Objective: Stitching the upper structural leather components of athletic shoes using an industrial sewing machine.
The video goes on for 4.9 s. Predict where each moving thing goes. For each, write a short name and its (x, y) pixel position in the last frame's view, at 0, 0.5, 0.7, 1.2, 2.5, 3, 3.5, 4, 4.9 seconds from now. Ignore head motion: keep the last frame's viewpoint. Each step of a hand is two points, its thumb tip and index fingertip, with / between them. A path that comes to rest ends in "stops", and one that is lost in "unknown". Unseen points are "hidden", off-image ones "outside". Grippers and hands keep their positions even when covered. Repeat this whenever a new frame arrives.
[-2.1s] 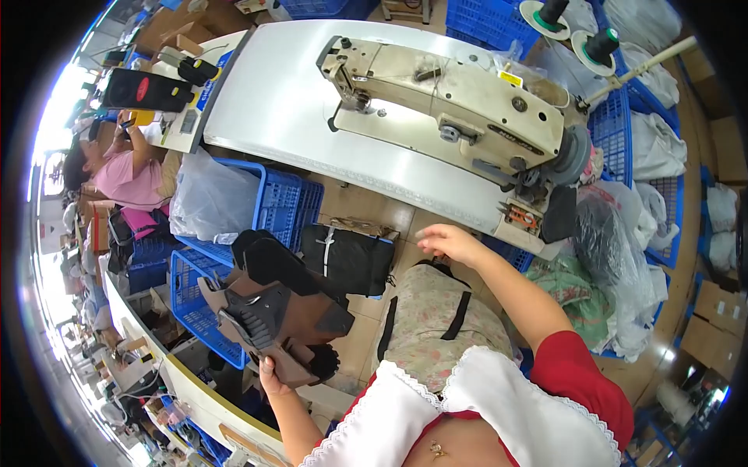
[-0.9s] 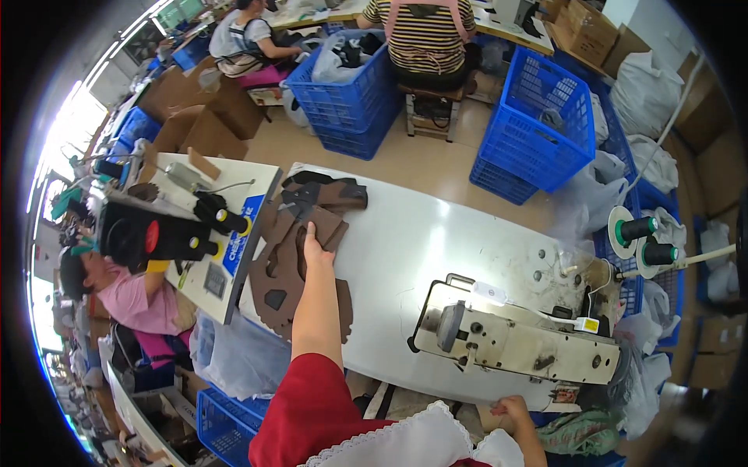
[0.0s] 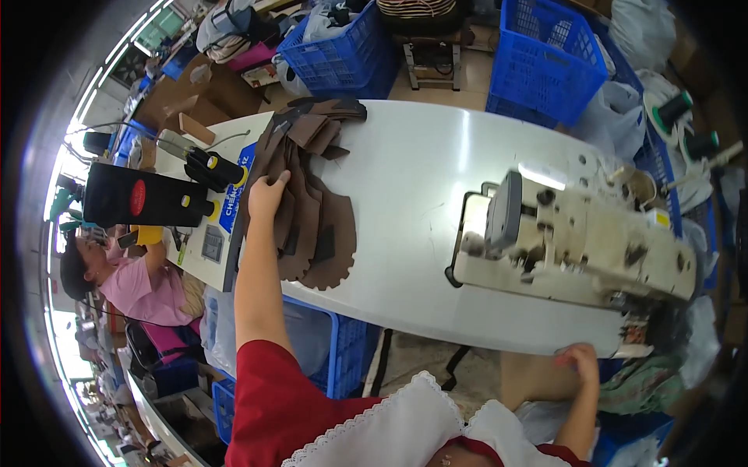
single brown leather shoe upper: (271, 163) (236, 150) (218, 184) (407, 308) (470, 319) (456, 321) (461, 321) (458, 316) (456, 315)
stack of black leather patches: (663, 323) (663, 323) (663, 323) (663, 323) (662, 310) (659, 294) (670, 310) (632, 371) (601, 307)
left hand: (288, 174)/(265, 178) (180, 131)/(193, 128) (196, 180)/(209, 184) (405, 329)/(397, 301) (455, 339)/(466, 316) (452, 337)/(461, 324) (459, 336)/(472, 317) (453, 329)/(466, 312) (453, 330)/(467, 311)
right hand: (570, 352)/(564, 356) (541, 377)/(539, 369) (519, 387)/(517, 379) (475, 388)/(492, 359) (663, 310)/(680, 307) (645, 313)/(671, 288) (658, 319)/(683, 298) (629, 385)/(635, 344) (597, 309)/(604, 304)

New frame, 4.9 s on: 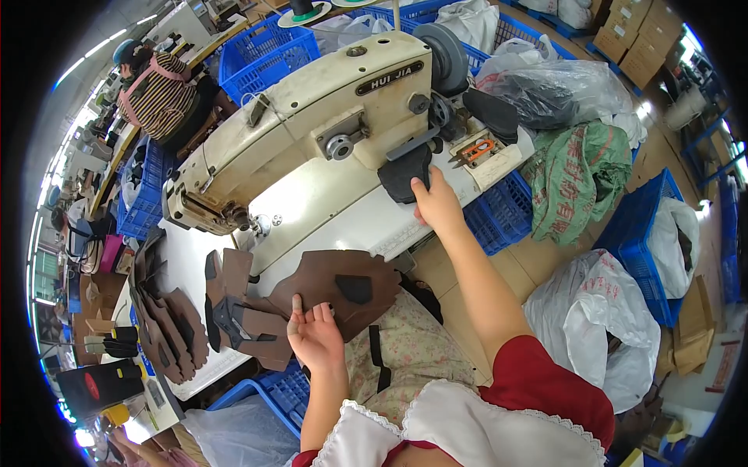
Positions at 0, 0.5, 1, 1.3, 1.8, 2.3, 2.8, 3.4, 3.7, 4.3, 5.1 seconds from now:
single brown leather shoe upper: (284, 304) (292, 300) (289, 283) (286, 288) (294, 284) (299, 287) (299, 273) (288, 278) (289, 271) (283, 266) (289, 290)
single black leather patch: hidden hidden hidden hidden hidden hidden hidden hidden hidden (389, 180) (250, 271)
left hand: (290, 317)/(297, 294) (289, 311)/(301, 286) (308, 322)/(274, 281) (309, 337)/(273, 292) (320, 305)/(278, 270) (322, 322)/(281, 285) (324, 309)/(282, 271) (298, 274)/(270, 245) (411, 193)/(392, 176) (402, 199)/(381, 180) (255, 300)/(247, 270)
right hand: (414, 179)/(431, 170) (390, 277)/(406, 243) (366, 232)/(369, 197) (366, 238)/(356, 223) (338, 240)/(339, 212) (393, 315)/(396, 321) (454, 290)/(458, 293) (308, 271)/(298, 240) (306, 267)/(296, 241) (302, 263)/(294, 241) (310, 277)/(302, 243)

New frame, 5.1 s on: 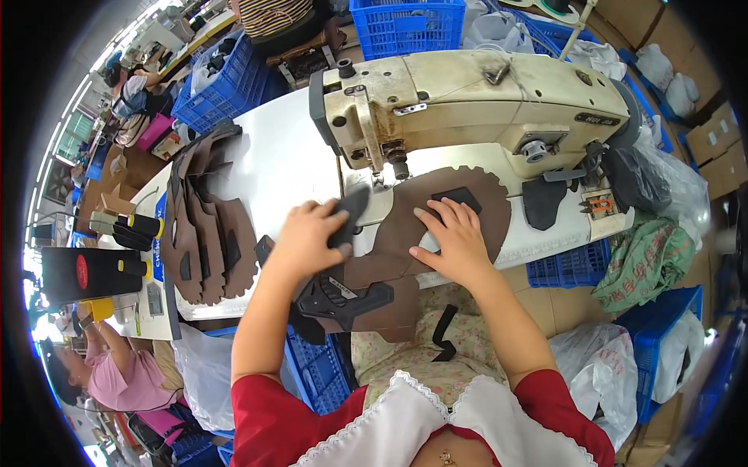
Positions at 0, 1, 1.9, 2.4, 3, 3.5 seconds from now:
single black leather patch: (347, 216) (357, 225) (370, 210) (370, 209) (364, 205) (364, 201)
left hand: (341, 250)/(343, 214) (343, 261)/(356, 218) (367, 225)/(377, 203) (361, 229)/(378, 202) (354, 225)/(372, 198) (357, 218)/(370, 194)
right hand: (415, 250)/(422, 212) (415, 251)/(420, 211) (406, 246)/(415, 207) (405, 247)/(413, 208) (398, 242)/(405, 204) (397, 238)/(404, 198)

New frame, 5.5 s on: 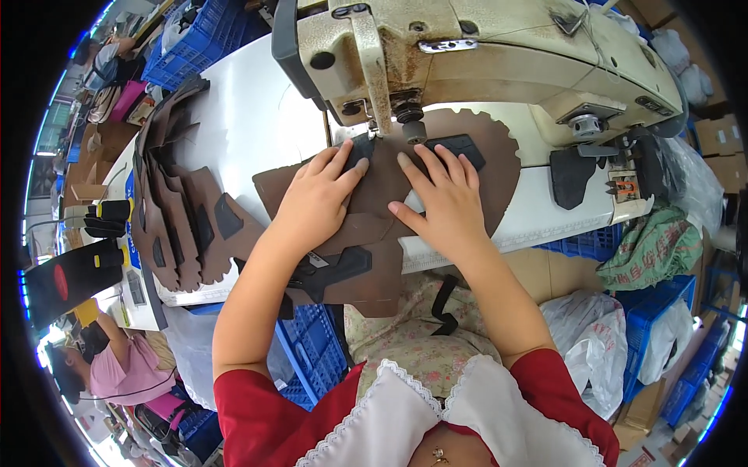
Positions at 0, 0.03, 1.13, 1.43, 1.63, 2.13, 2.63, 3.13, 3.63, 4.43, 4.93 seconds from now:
single brown leather shoe upper: (372, 214) (372, 213) (379, 210) (378, 208) (378, 207) (385, 196) (393, 194) (399, 191) (398, 182) (394, 184) (391, 183)
single black leather patch: (355, 156) (356, 156) (350, 154) (347, 155) (348, 154) (351, 148) (351, 149) (350, 145) (348, 144) stops
left hand: (341, 191)/(362, 159) (341, 192)/(363, 158) (344, 193)/(363, 160) (346, 193)/(362, 166) (349, 194)/(365, 166) (359, 190)/(363, 161) (377, 198)/(374, 169) (384, 187)/(376, 160) (385, 179)/(377, 155) (365, 173)/(365, 151) (367, 176)/(371, 148)
right hand: (396, 205)/(407, 158) (396, 205)/(408, 158) (404, 193)/(414, 144) (398, 197)/(405, 156) (398, 197)/(405, 153) (409, 180)/(402, 150) (416, 186)/(403, 162) (417, 173)/(402, 152) (421, 161)/(405, 142) (404, 154)/(393, 141) (459, 170)/(453, 155)

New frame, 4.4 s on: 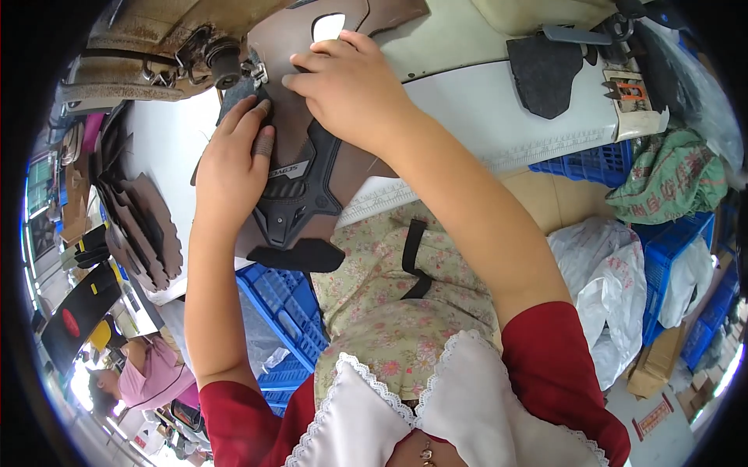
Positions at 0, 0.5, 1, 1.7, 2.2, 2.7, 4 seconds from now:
single brown leather shoe upper: (306, 128) (302, 129) (305, 123) (309, 113) (301, 119) (308, 110) (305, 139)
single black leather patch: (238, 103) (238, 106) (236, 103) (240, 99) (239, 111) (243, 101) (262, 88)
orange thread snips: (625, 92) (625, 92) (625, 92) (625, 92) (625, 92) (627, 97) (146, 158)
left hand: (265, 128)/(263, 104) (270, 131)/(270, 97) (271, 129)/(271, 97) (273, 128)/(274, 94) (264, 129)/(266, 96) (283, 118)/(271, 92) (322, 121)/(302, 85)
right hand: (311, 91)/(294, 81) (337, 91)/(317, 73) unknown

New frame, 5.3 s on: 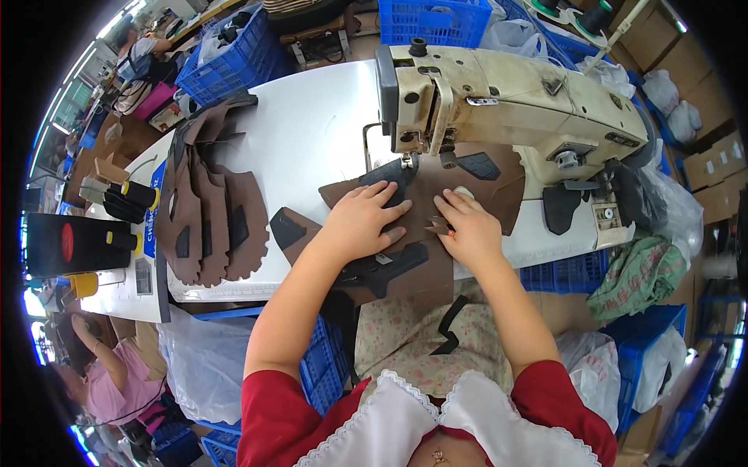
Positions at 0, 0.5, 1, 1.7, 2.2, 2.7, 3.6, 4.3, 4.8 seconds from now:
single black leather patch: (387, 183) (394, 189) (402, 199) (402, 199) (402, 199) (402, 199) (402, 199) (402, 199) (407, 182)
orange thread snips: (442, 226) (433, 210) (423, 193) (423, 198) (440, 207) (381, 186) (426, 212) (414, 216) (427, 233)
left hand: (400, 229)/(408, 203) (395, 241)/(404, 215) (407, 179)/(390, 178) (402, 180)/(389, 179) (397, 179)/(385, 177) (405, 173)/(396, 177) (397, 195)/(390, 192) (379, 144)/(375, 136) (388, 212)/(391, 194)
right hand: (442, 228)/(439, 199) (427, 217)/(448, 203) (421, 200)/(434, 193) (419, 203)/(430, 195) (431, 210)/(439, 195) (363, 167)/(413, 128) (434, 213)/(426, 189) (426, 220)/(421, 189) (437, 235)/(432, 202)

